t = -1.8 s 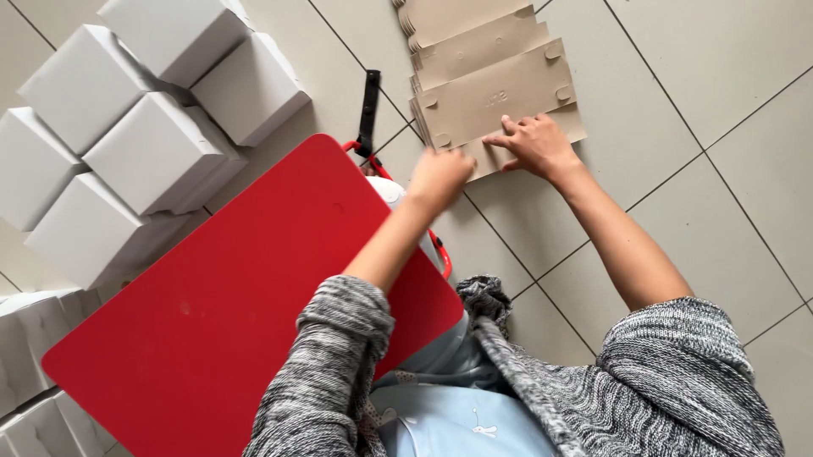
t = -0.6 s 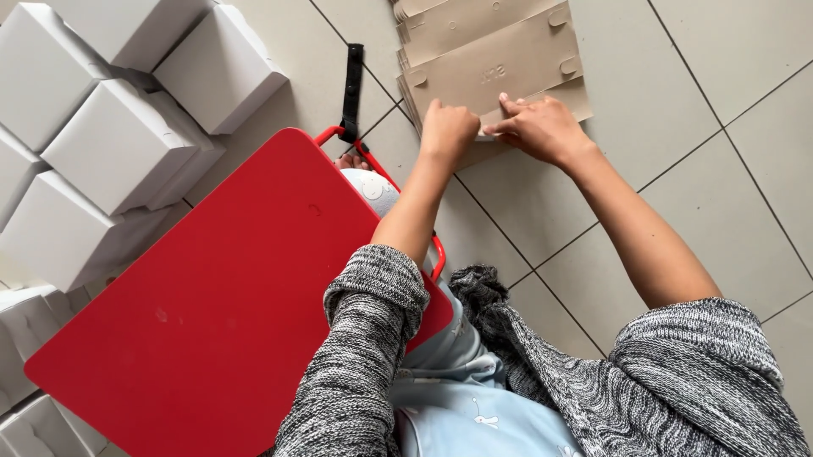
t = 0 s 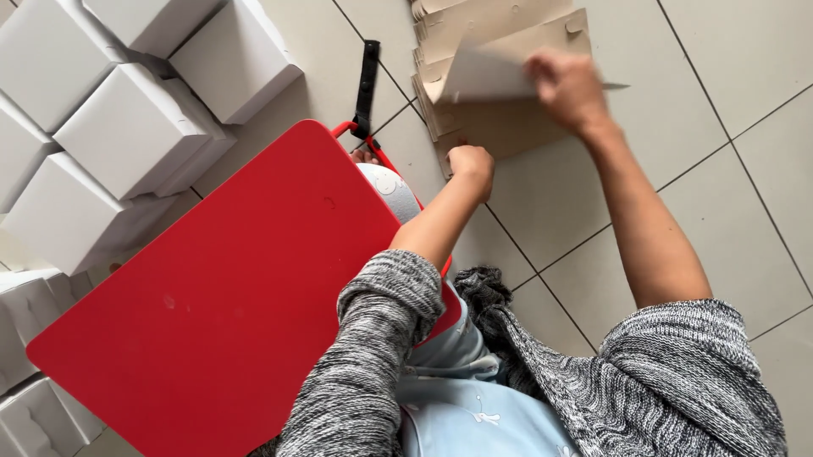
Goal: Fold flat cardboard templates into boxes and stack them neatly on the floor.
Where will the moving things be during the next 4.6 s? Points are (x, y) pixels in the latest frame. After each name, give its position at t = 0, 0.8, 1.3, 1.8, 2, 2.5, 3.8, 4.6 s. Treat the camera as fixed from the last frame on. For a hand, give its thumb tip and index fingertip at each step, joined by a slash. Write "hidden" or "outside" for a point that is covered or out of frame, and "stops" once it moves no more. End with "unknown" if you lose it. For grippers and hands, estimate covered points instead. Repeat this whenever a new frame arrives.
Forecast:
cardboard box template: (498, 61) (301, 171) (171, 377) (228, 315) (223, 333) (239, 325) (259, 310) (233, 326)
left hand: (474, 190)/(479, 181) (111, 78)/(217, 59) (149, 366)/(85, 337) (307, 392)/(262, 362) (275, 408)/(269, 394) (222, 359)/(134, 376) (215, 331)/(159, 313) (94, 368)/(82, 363)
right hand: (541, 76)/(526, 73) (409, 352)/(397, 335) (230, 451)/(228, 438) (308, 364)/(294, 350) (341, 398)/(309, 376) (297, 310)/(267, 276) (242, 293)/(237, 244) (264, 291)/(255, 278)

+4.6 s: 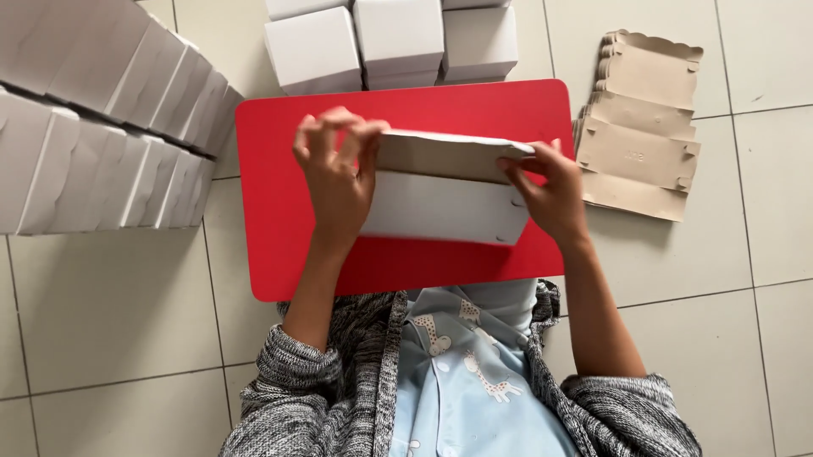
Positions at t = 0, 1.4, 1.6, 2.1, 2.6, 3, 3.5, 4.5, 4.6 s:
cardboard box template: (442, 184) (395, 181) (393, 182) (377, 177) (407, 190) (400, 202) (372, 197) (372, 209) (384, 207)
left hand: (382, 136)/(383, 126) (447, 235)/(448, 223) (444, 234)/(442, 222) (442, 236)/(448, 216) (419, 264)/(431, 279) (367, 271)/(372, 204) (437, 261)/(424, 240) (435, 273)/(454, 276) (436, 320)/(442, 307)
right hand: (498, 167)/(504, 153) (460, 231)/(467, 240) (454, 231)/(459, 239) (450, 230)/(457, 234) (538, 171)/(564, 120) (495, 191)/(493, 195) (450, 236)/(456, 237) (453, 273)/(452, 227) (438, 297)/(440, 251)

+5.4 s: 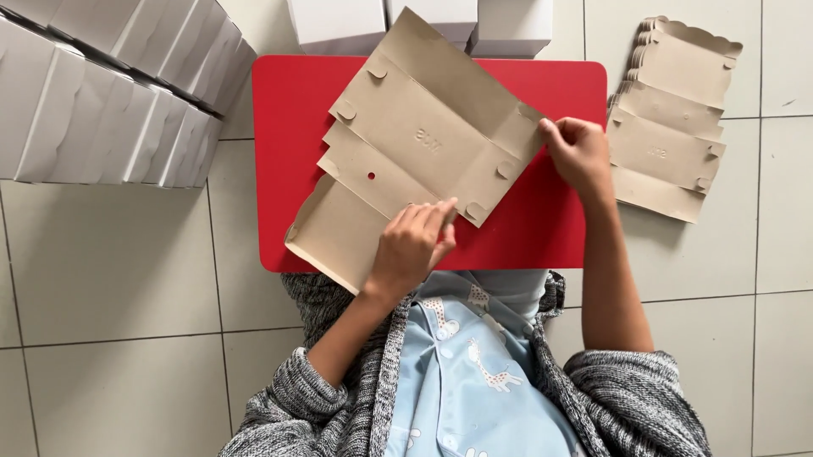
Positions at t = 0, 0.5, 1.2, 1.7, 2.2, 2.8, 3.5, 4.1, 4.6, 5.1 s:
cardboard box template: (404, 159) (404, 151) (370, 160) (359, 152) (371, 155) (382, 163) (381, 170) (409, 148) (402, 142) (383, 156)
left hand: (449, 228)/(452, 205) (438, 203)/(450, 176) (435, 217)/(423, 221) (421, 210)/(415, 211) (423, 218)/(423, 213) (440, 225)/(439, 220) (441, 255)/(436, 185) (417, 217)/(424, 196) (440, 214)/(445, 197) (435, 211)/(443, 196)
right hand: (541, 125)/(544, 144) (480, 209)/(480, 221) (476, 206)/(490, 198) (440, 215)/(445, 221) (441, 219)/(445, 232) (451, 218)/(454, 228) (450, 206)/(472, 199) (455, 223)/(470, 227) (453, 226)/(456, 229) (458, 219)/(462, 221)

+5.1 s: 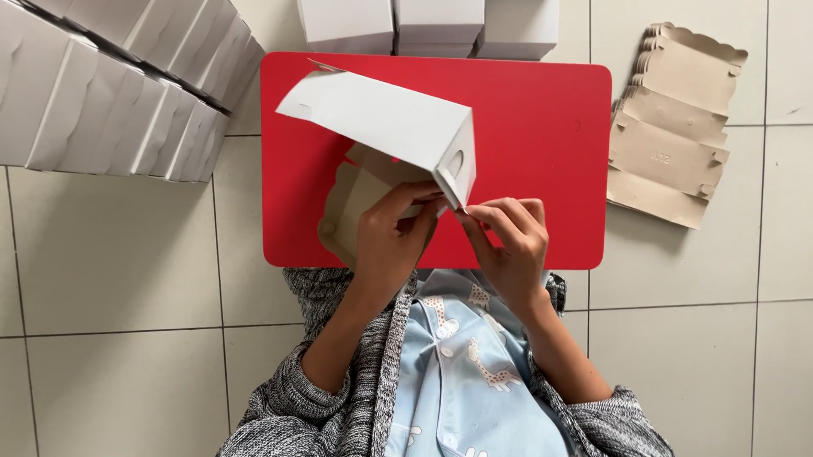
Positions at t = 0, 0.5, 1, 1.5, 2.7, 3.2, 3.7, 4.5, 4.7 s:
cardboard box template: (387, 146) (403, 140) (403, 124) (472, 184) (468, 184) (452, 196) (446, 197) stops
left hand: (438, 202)/(446, 187) (442, 203)/(443, 181) (433, 213)/(453, 206) (456, 240)/(470, 235) (462, 172)/(468, 183) (455, 192)/(468, 189) (463, 192)/(473, 196) (464, 195)/(478, 189) (460, 196)/(467, 185)
right hand: (460, 211)/(464, 212) (458, 216)/(458, 216) (491, 256)/(518, 163) (536, 232)/(561, 143) (500, 190)/(526, 135) (463, 198)/(480, 171) (486, 185)/(486, 184) (485, 192)/(483, 190) (481, 190)/(477, 187)

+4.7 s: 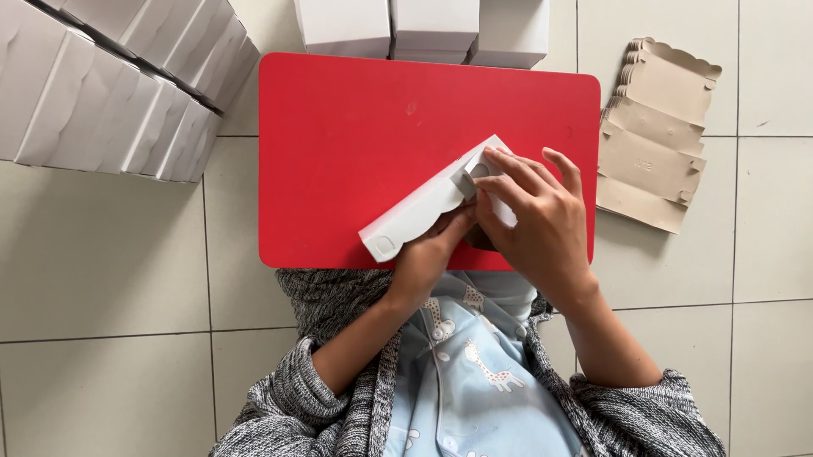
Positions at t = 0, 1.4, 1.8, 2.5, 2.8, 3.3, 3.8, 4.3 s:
cardboard box template: (447, 197) (454, 202) (459, 188) (448, 185) (447, 174) (461, 171) (466, 234) (471, 220)
left hand: (464, 198)/(469, 188) (486, 224)/(477, 221) (495, 212)/(483, 206) (471, 217)/(463, 199) (458, 207)/(455, 183) (484, 257)/(476, 198) (420, 225)/(412, 159) (445, 212)/(423, 148)
right hand: (485, 192)/(481, 189) (487, 222)/(507, 193) (502, 209)/(514, 217) (484, 229)/(493, 209) (473, 233)/(484, 214) (492, 220)/(520, 182) (516, 207)/(523, 181) (478, 314)/(498, 217)

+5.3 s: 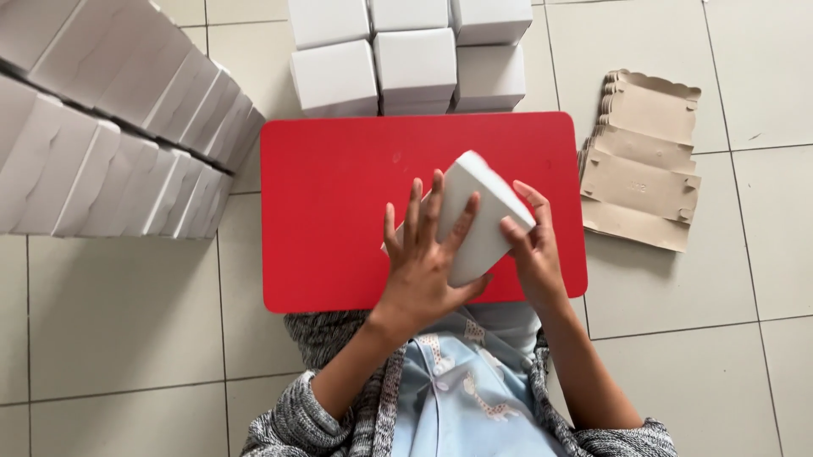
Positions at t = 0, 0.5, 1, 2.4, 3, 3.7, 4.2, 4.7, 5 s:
cardboard box template: (467, 218) (508, 99) (502, 45) (478, 56) stops
cardboard box template: (643, 159) (643, 159) (643, 159) (643, 159) (643, 159) (643, 169) (651, 171) outside (727, 156)
left hand: (487, 277)/(478, 198) (466, 147)/(468, 102) (480, 90)/(489, 57) (613, 219)/(626, 208) (578, 231)/(574, 230) (590, 212)/(589, 214) (566, 262)/(565, 263) (574, 268)/(573, 255) (618, 265)/(616, 295)
right hand: (513, 221)/(523, 187) (587, 126)/(565, 139) (542, 49)/(540, 50) (605, 247)/(617, 216) (609, 248)/(615, 216) (626, 237)/(620, 231) (642, 219)/(645, 217) outside outside/(811, 230)

